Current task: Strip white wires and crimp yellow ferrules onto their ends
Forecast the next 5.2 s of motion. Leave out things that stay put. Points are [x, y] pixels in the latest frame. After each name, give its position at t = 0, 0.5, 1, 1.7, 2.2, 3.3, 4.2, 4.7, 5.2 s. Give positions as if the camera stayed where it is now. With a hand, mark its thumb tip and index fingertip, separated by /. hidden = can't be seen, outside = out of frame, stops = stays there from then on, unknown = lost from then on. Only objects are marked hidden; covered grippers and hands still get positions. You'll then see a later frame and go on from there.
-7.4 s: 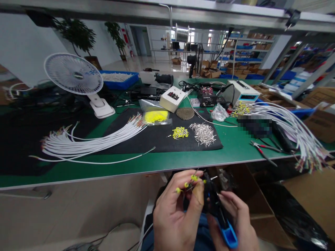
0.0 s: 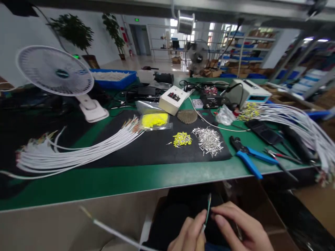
red-handled wire cutters: [278, 158] [293, 157] outside outside outside outside outside outside outside
white multi-core cable: [143, 195] [199, 206] [261, 219] outside outside [296, 243] [297, 247] [295, 248] [288, 238]
right hand: [222, 219]/[217, 212] [283, 164]/[286, 161] outside outside outside outside outside outside outside

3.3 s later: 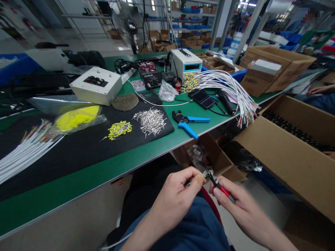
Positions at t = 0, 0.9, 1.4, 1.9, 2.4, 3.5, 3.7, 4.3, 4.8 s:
red-handled wire cutters: [219, 186] [218, 189] [219, 191] [218, 185] [220, 185] [222, 179] stops
white multi-core cable: [194, 181] [195, 182] [195, 184] [194, 178] [195, 178] [197, 173] stops
left hand: [203, 175]/[207, 188] [206, 177]/[204, 194] [204, 181]/[207, 194] [204, 174]/[208, 186] [208, 174]/[210, 186] [208, 171]/[211, 182] stops
right hand: [215, 191]/[211, 197] [212, 193]/[211, 200] [211, 196]/[207, 199] [211, 186]/[214, 199] [213, 186]/[217, 204] [214, 179]/[221, 197] stops

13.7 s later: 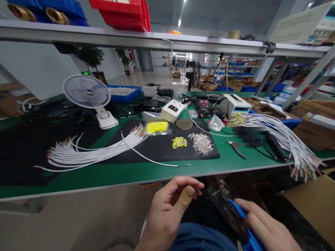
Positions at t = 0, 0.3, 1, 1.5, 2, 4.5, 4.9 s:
blue-handled crimping tool: [238, 220] [238, 220] [234, 216] [234, 215] [230, 220] [221, 208] [220, 212]
white multi-core cable: [149, 160] [149, 160] [149, 160] [149, 160] [149, 160] [161, 177] [159, 179]
left hand: [191, 188]/[198, 186] [198, 194]/[207, 194] [203, 199]/[208, 201] [203, 200]/[207, 203] [201, 202]/[205, 204] [199, 188]/[203, 190] [199, 190]/[202, 192]
right hand: [240, 249]/[235, 220] [266, 239]/[242, 216] [264, 232]/[242, 212] [266, 230]/[245, 209] [259, 238]/[238, 212] [214, 228]/[209, 230] [211, 226]/[216, 225]

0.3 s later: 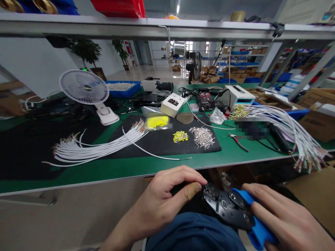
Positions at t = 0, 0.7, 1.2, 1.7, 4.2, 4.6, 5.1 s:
blue-handled crimping tool: [238, 211] [234, 207] [234, 207] [230, 210] [221, 200] [220, 203] [220, 206]
white multi-core cable: [150, 154] [150, 154] [150, 154] [150, 154] [159, 171] [157, 173] [163, 171]
left hand: [198, 187]/[207, 186] [202, 191]/[208, 194] [203, 192]/[207, 196] [201, 194]/[205, 196] [199, 181]/[203, 182] [198, 182]/[202, 185] [199, 190]/[205, 191]
right hand: [266, 229]/[242, 207] [265, 223]/[243, 203] [266, 221]/[246, 201] [259, 228]/[238, 203] [214, 219]/[209, 221] [211, 216]/[216, 216] [223, 221]/[217, 189]

